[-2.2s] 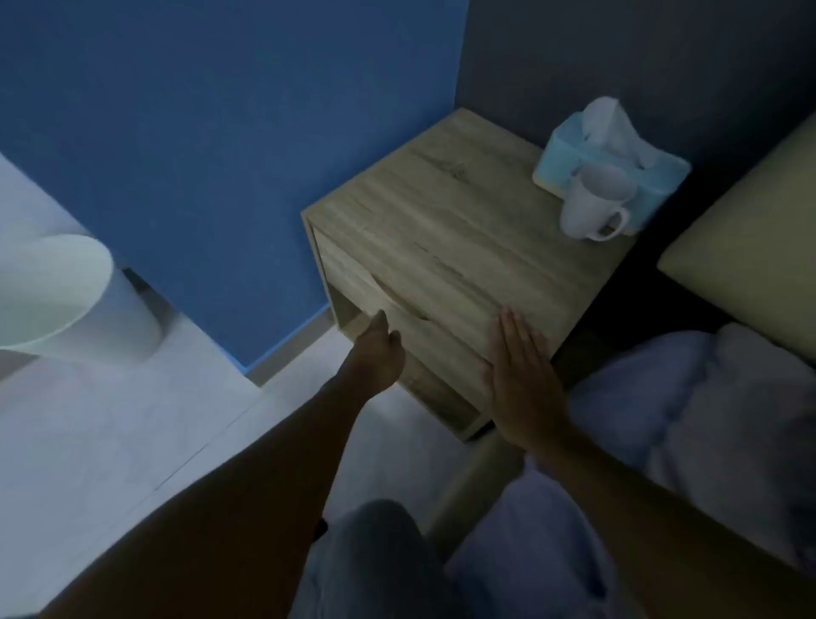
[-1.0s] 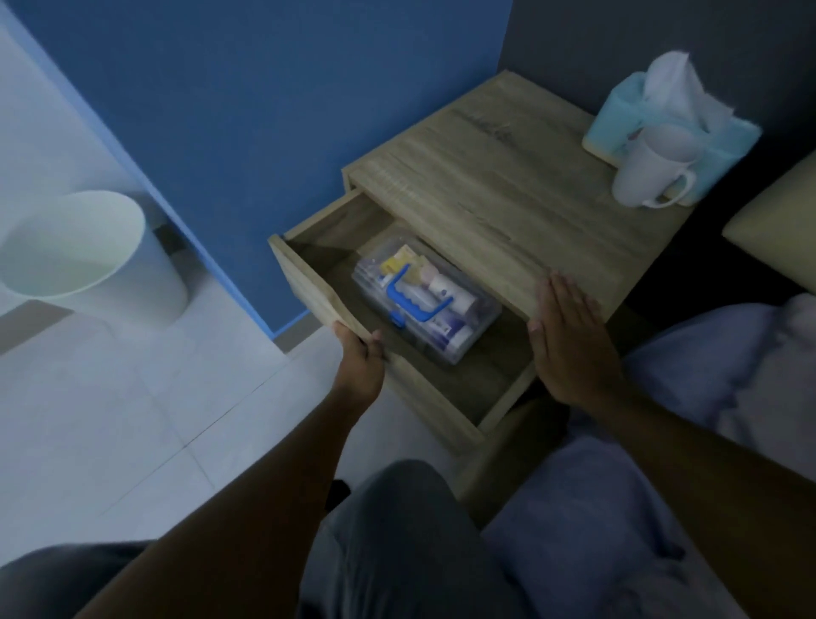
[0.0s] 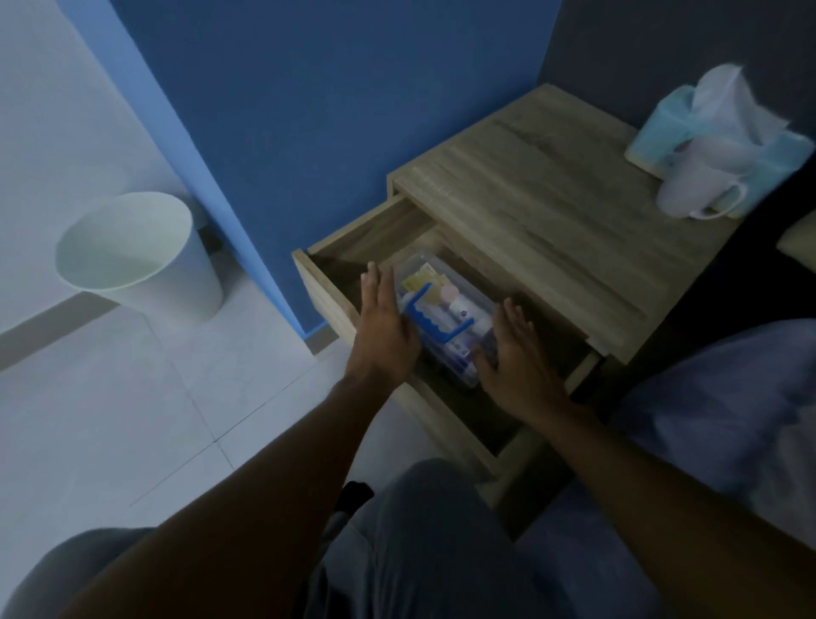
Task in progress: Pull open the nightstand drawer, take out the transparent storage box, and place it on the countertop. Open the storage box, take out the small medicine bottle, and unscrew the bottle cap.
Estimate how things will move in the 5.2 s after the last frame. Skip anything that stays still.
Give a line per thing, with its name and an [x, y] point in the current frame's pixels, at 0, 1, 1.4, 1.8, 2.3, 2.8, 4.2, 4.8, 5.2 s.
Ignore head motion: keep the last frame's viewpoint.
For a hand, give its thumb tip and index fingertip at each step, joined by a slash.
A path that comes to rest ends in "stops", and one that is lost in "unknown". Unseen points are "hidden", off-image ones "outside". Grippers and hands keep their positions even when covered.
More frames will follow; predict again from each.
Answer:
transparent storage box with blue handle: [442, 315] [440, 304] [455, 173] [472, 139] [474, 154] [471, 145] [469, 147] [465, 143] [472, 144]
left hand: [413, 319]/[387, 262] [393, 256]/[379, 256] [392, 99]/[369, 121] [419, 92]/[414, 104] [424, 109]/[397, 101] [428, 130]/[406, 99] [437, 160]/[437, 168] [433, 189]/[431, 165] [445, 181]/[433, 114]
right hand: [472, 340]/[498, 300] [488, 321]/[511, 304] [529, 178]/[539, 174] [538, 136]/[548, 139] [520, 148]/[546, 126] [500, 156]/[534, 127] [488, 200]/[528, 158] [479, 192]/[508, 145] [549, 88]/[569, 84]

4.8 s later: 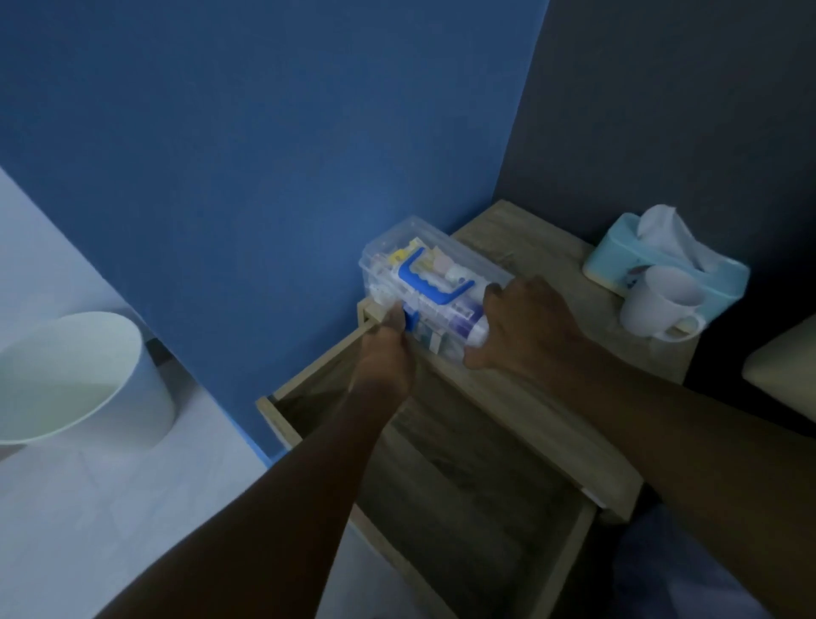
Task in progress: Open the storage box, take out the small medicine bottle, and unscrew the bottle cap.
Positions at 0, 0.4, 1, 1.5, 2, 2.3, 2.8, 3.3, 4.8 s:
small clear medicine bottle: hidden hidden hidden hidden hidden [465, 257] [597, 314] [673, 347] [594, 392]
pink bottle cap: [441, 264] [441, 264] [441, 264] [443, 260] [438, 261] [465, 250] [643, 314] [757, 362] [657, 397]
left hand: [406, 332]/[402, 303] [419, 326]/[403, 263] [410, 328]/[408, 274] [414, 329]/[409, 274] [412, 329]/[406, 273] [403, 330]/[408, 277] [574, 295]/[601, 309] [657, 331]/[695, 345] [615, 406]/[602, 387]
right hand: [455, 344]/[480, 293] [518, 258]/[534, 246] [535, 273]/[574, 231] [436, 264]/[436, 250] [435, 266]/[442, 261] [459, 263]/[465, 247] [614, 322]/[604, 298] [724, 359]/[702, 330] [640, 404]/[654, 393]

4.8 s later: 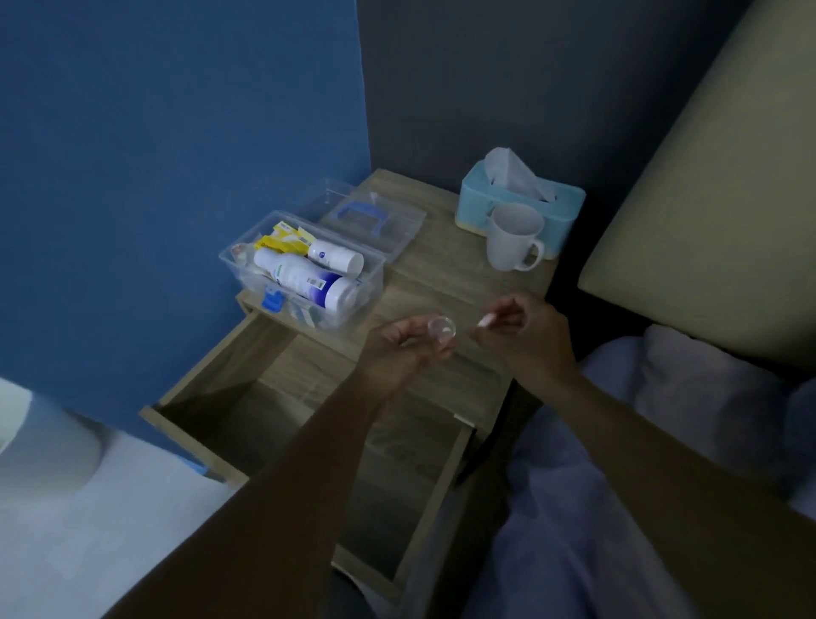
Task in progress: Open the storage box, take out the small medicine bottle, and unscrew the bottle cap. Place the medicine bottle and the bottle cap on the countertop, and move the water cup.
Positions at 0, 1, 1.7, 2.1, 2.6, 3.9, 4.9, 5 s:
small clear medicine bottle: [441, 329] [430, 305] [437, 315] stops
pink bottle cap: [487, 320] [455, 299] [482, 334] stops
white mug: [514, 237] [514, 237] [514, 237] [514, 237] [508, 235] [470, 269] [395, 276] [395, 276]
left hand: [450, 336]/[447, 323] [430, 306]/[426, 296] [441, 324]/[426, 295] [420, 346]/[405, 311] [421, 347]/[405, 310] [422, 348]/[405, 311] [254, 328]/[246, 298] [261, 316]/[228, 275]
right hand: [479, 330]/[489, 318] [459, 301]/[452, 294] [464, 345]/[481, 316] [476, 333]/[489, 314] [498, 232]/[528, 203] [454, 273]/[492, 230] [387, 244]/[396, 246] [389, 240]/[385, 241]

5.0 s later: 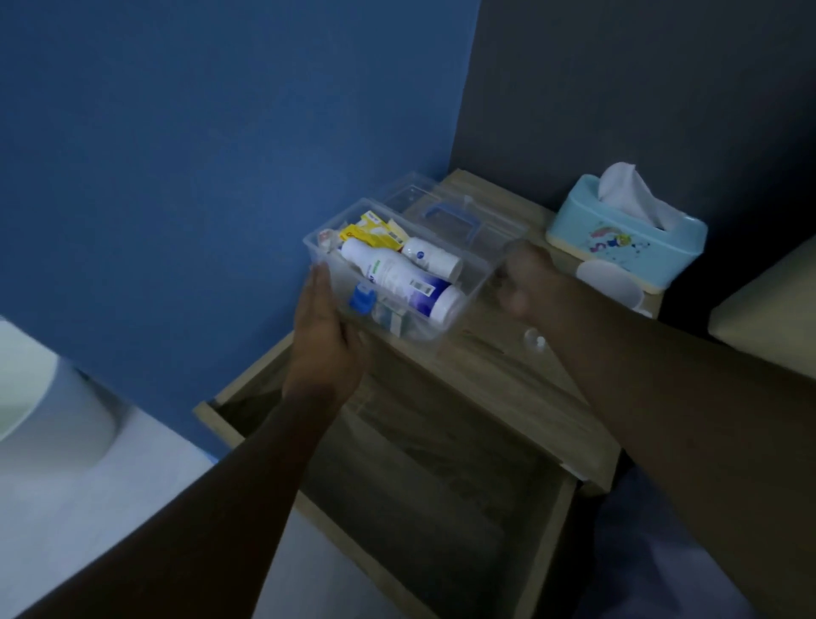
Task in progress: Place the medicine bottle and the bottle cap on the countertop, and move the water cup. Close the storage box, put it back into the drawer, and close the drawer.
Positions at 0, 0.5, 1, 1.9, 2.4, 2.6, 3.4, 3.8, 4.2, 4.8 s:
transparent storage box with blue handle: [398, 271] [398, 269] [396, 265] [396, 267] [395, 267] [396, 266] [396, 265] [401, 266] [404, 291] [392, 461]
left hand: [352, 316]/[322, 263] [367, 327]/[339, 266] [378, 318]/[343, 263] [366, 295]/[354, 283] [366, 300]/[340, 275] [367, 303]/[341, 268] [366, 306]/[331, 256] [329, 217]/[312, 236] [326, 240]/[303, 247] [292, 339]/[261, 345]
right hand: [498, 249]/[487, 249] [522, 170]/[506, 182] [435, 323]/[438, 277] [422, 313]/[426, 266] [425, 325]/[425, 270] [424, 324]/[424, 271] [413, 302]/[428, 257] [467, 252]/[476, 268] [471, 283]/[476, 291] [479, 424]/[489, 415]

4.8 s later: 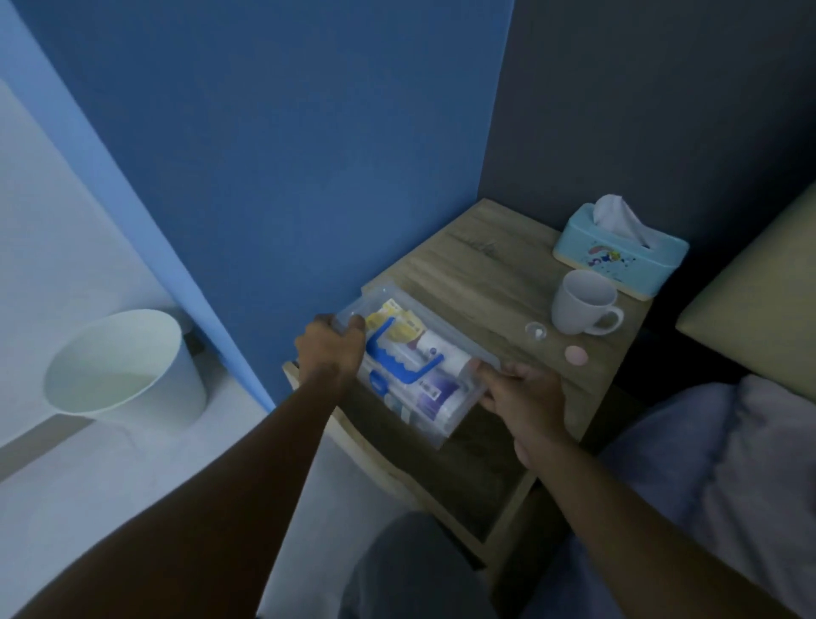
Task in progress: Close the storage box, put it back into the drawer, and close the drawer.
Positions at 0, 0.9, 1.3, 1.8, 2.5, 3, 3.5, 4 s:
wooden nightstand drawer: [421, 431] [421, 431] [421, 431] [421, 431] [422, 411] [444, 379] [449, 377] [459, 385]
transparent storage box with blue handle: [413, 362] [421, 397] [433, 401] [433, 401] [433, 401] hidden hidden hidden
left hand: [356, 311]/[334, 318] [385, 384]/[372, 377] [397, 413]/[385, 363] [370, 416]/[340, 371] [404, 416]/[381, 392] [448, 363]/[415, 348] [452, 362]/[422, 344] [460, 351]/[456, 337]
right hand: [474, 369]/[483, 367] [470, 416]/[493, 404] [458, 426]/[480, 392] [528, 419]/[532, 378] [543, 416]/[549, 386] [542, 413]/[551, 385] [542, 415]/[551, 387] [542, 406]/[543, 370]

